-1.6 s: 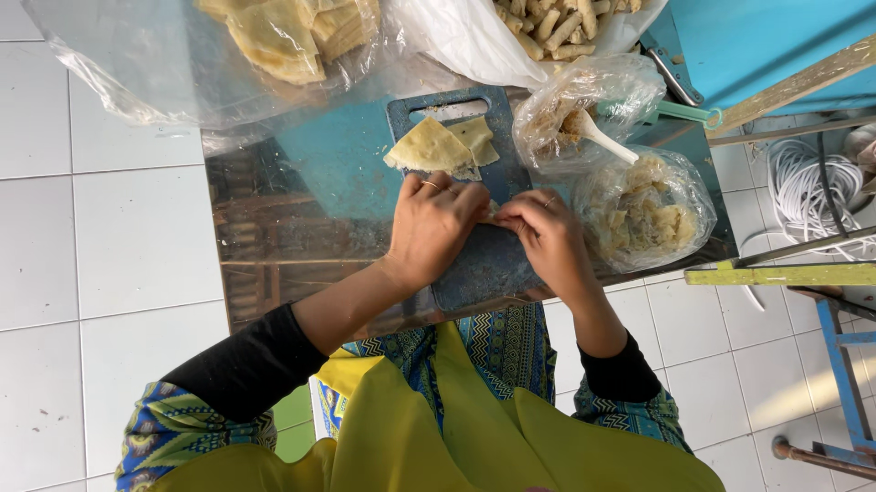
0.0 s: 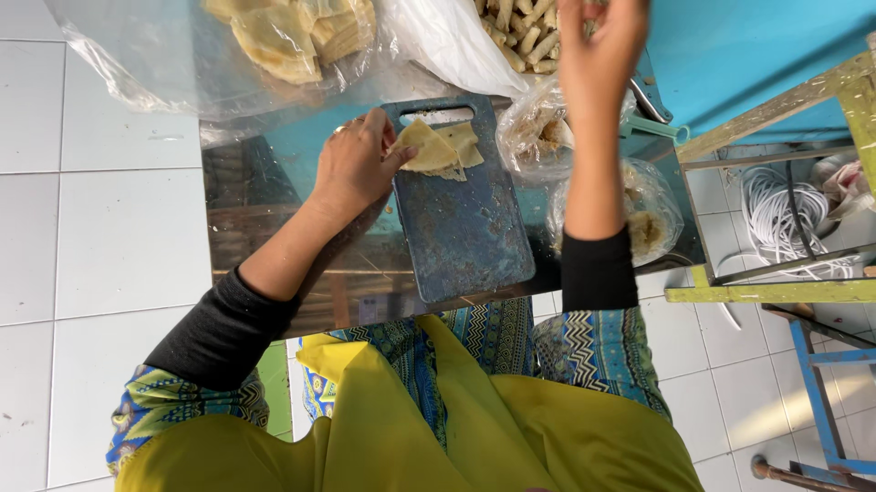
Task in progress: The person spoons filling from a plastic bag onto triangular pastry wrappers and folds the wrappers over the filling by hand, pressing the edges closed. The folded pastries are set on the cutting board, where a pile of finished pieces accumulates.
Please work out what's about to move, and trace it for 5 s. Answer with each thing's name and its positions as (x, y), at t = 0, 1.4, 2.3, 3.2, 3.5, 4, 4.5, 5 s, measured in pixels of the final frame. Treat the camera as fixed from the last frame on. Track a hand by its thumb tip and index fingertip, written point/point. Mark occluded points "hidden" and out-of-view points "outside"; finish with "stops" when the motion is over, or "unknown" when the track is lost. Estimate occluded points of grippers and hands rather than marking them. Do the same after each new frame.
pastry wrapper with brown filling: (424, 146) (462, 231) stops
left hand: (416, 148)/(384, 141) (451, 209)/(426, 189) (455, 246)/(440, 219) (454, 246)/(441, 217) (456, 243)/(444, 222) (458, 234)/(445, 203) (458, 226)/(448, 202) (458, 225)/(451, 200)

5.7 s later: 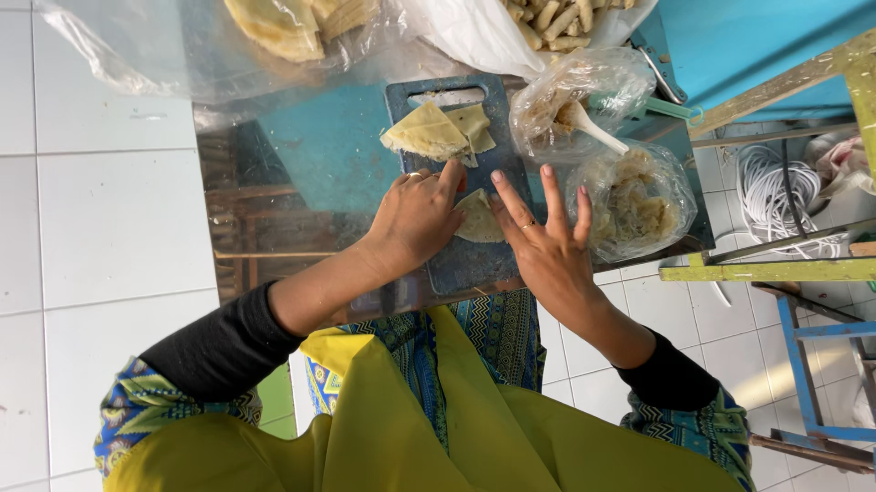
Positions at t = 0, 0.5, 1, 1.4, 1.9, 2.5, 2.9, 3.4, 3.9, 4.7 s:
white plastic spoon: (597, 131) (597, 131) (597, 131) (597, 131) (597, 131) (582, 118) (595, 102) (598, 117) (544, 193) (532, 212)
left hand: (461, 213)/(453, 185) (458, 216)/(450, 181) (458, 219)/(450, 181) (452, 225)/(447, 179) (443, 223)/(446, 186) (452, 221)/(447, 187) (453, 222)/(449, 189) (452, 219)/(451, 188) (459, 246)/(457, 194) (463, 243)/(461, 191)
right hand: (525, 225)/(497, 200) (506, 223)/(475, 195) (536, 229)/(487, 207) (518, 229)/(468, 210) (523, 247)/(485, 225) (584, 127)/(591, 107) (606, 113)/(603, 105) (619, 119)/(610, 114) (573, 194)/(565, 184) (563, 225)/(556, 209)

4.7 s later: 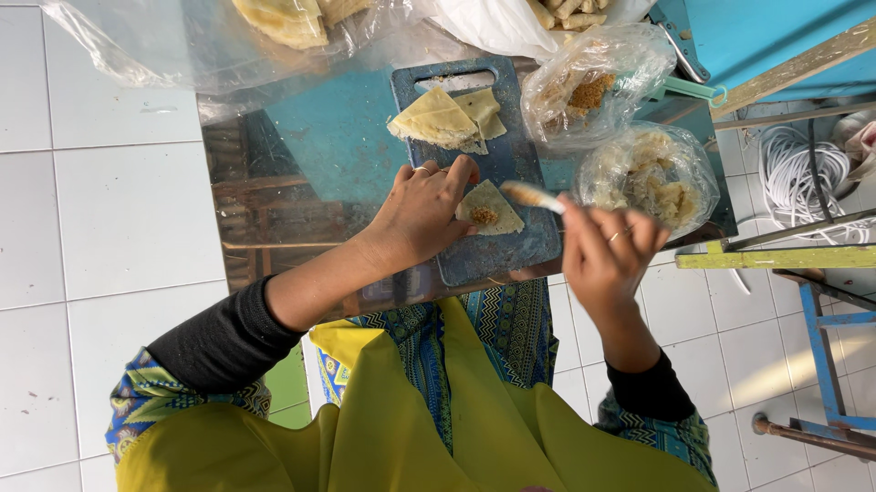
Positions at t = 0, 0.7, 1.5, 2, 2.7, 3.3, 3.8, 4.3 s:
pastry wrapper with brown filling: (489, 210) (489, 213) (485, 206) (485, 205) (485, 201) (490, 186) (500, 171) hidden
white plastic spoon: (543, 200) (625, 103) stops
left hand: (473, 233)/(470, 179) (461, 234)/(473, 200) (469, 211)/(465, 205) (469, 227)/(465, 214) (477, 211)/(468, 203) (483, 175)/(471, 145) (422, 101)/(394, 74) (428, 106)/(412, 92)
right hand: (576, 212)/(568, 197) (511, 225)/(528, 216) (495, 219)/(497, 209) (495, 222)/(497, 210) (496, 212)/(496, 202) (523, 210)/(499, 183) (526, 179)/(520, 134) outside

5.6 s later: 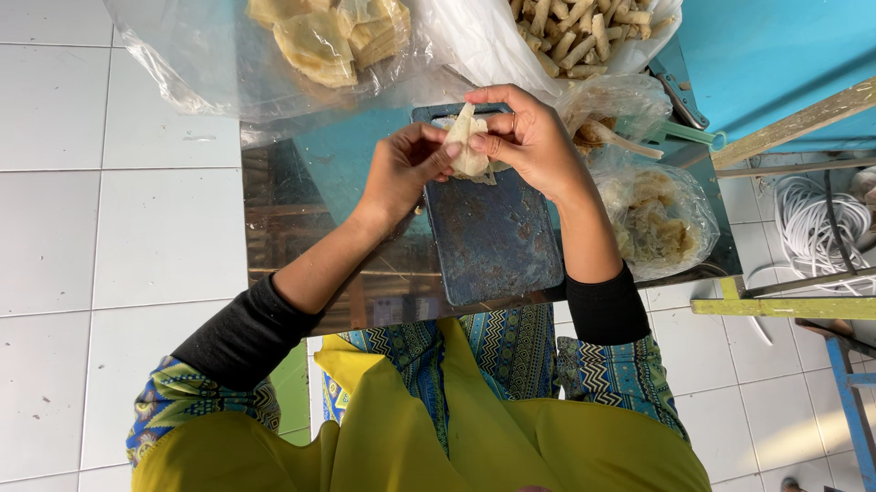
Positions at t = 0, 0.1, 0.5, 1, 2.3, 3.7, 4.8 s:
stack of triangular wrappers: (465, 145) (462, 146) (461, 155) (443, 158) (455, 159) (428, 142) (441, 142)
torn pastry wrapper: hidden hidden (510, 216) (497, 242) stops
darker speckled pastry wrapper: (492, 147) (492, 147) (492, 147) (492, 147) (479, 156) (490, 131) (505, 116)
left hand: (456, 149)/(454, 142) (450, 142)/(447, 143) (459, 170)/(453, 160) (471, 220)/(456, 199) (456, 185)/(452, 143) (414, 129)/(403, 124) (442, 154)/(426, 109)
right hand: (476, 137)/(471, 100) (475, 140)/(473, 102) (516, 227)/(515, 188) (499, 148)/(507, 133) (484, 136)/(492, 134) (501, 125)/(500, 119) (473, 148)/(473, 144)

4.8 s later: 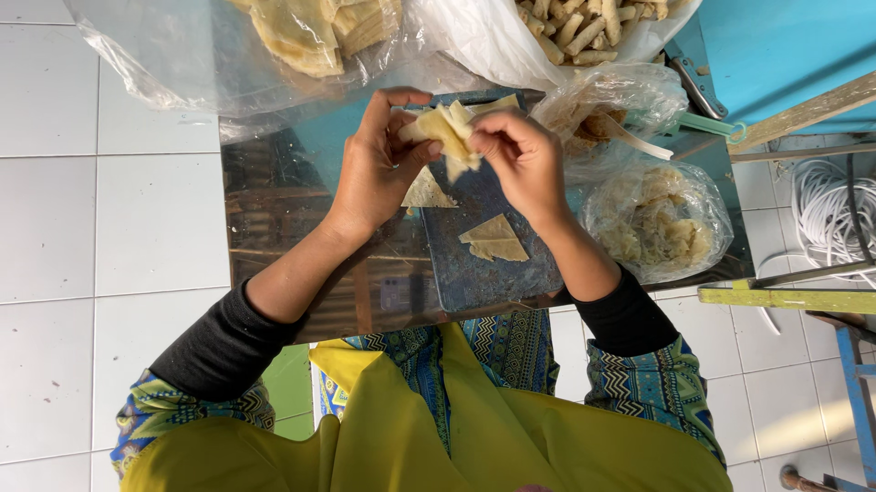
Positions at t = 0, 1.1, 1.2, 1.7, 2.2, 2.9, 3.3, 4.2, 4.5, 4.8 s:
stack of triangular wrappers: (438, 131) (417, 137) (427, 137) (449, 136) (432, 125) (399, 134) stops
torn pastry wrapper: (494, 239) (494, 239) (494, 239) (494, 239) (494, 239) (494, 239) (503, 270) (541, 205) (521, 243) (501, 241)
triangular pastry wrapper: hidden hidden hidden hidden (465, 169) (484, 191) (494, 234) (489, 230) (487, 222) (487, 222)
left hand: (439, 144)/(421, 96) (400, 107)/(412, 104) (418, 114)/(425, 107) (453, 162)/(445, 112) (458, 157)/(442, 103) (470, 197)/(458, 189) (498, 300)/(474, 269) (478, 225)/(469, 214) (493, 220)/(493, 186) (494, 243)/(493, 225)
right hand: (472, 137)/(473, 133) (485, 121)/(488, 82) (464, 145)/(467, 110) (474, 151)/(477, 134) (473, 152)/(472, 142) (500, 195)/(494, 157) (516, 275)/(521, 242) (543, 222)/(554, 219) (541, 247)/(552, 226) (517, 232)/(529, 208)

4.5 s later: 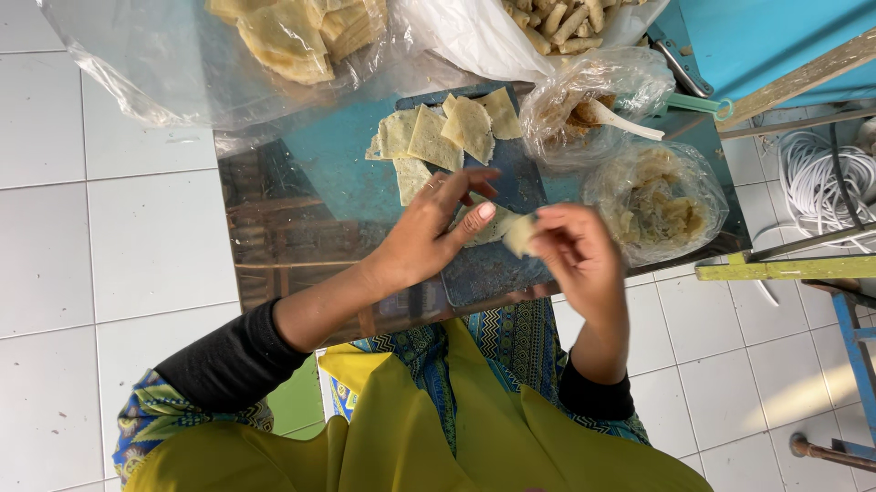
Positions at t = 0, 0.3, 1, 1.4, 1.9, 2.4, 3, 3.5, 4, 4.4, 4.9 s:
torn pastry wrapper: (520, 235) (501, 234) (495, 219) (517, 216) (491, 237) (482, 230) (474, 235) stops
small wrapper scrap: hidden hidden hidden (466, 239) (417, 143) stops
left hand: (492, 214)/(488, 180) (494, 237)/(491, 219) (487, 235)/(475, 199) (463, 235)/(462, 205) (478, 276)/(477, 212) (460, 232)/(459, 210) (453, 237)/(453, 214) (451, 237)/(443, 216) (456, 241)/(439, 229) (461, 241)/(446, 229) (463, 245)/(436, 223)
right hand: (540, 238)/(550, 215) (516, 224)/(525, 200) (500, 227)/(525, 191) (511, 218)/(543, 195) (484, 244)/(514, 216) (499, 233)/(521, 213) (483, 234)/(504, 205) (498, 232)/(511, 206) (684, 234)/(674, 225) (626, 230)/(625, 212) (578, 224)/(579, 210)

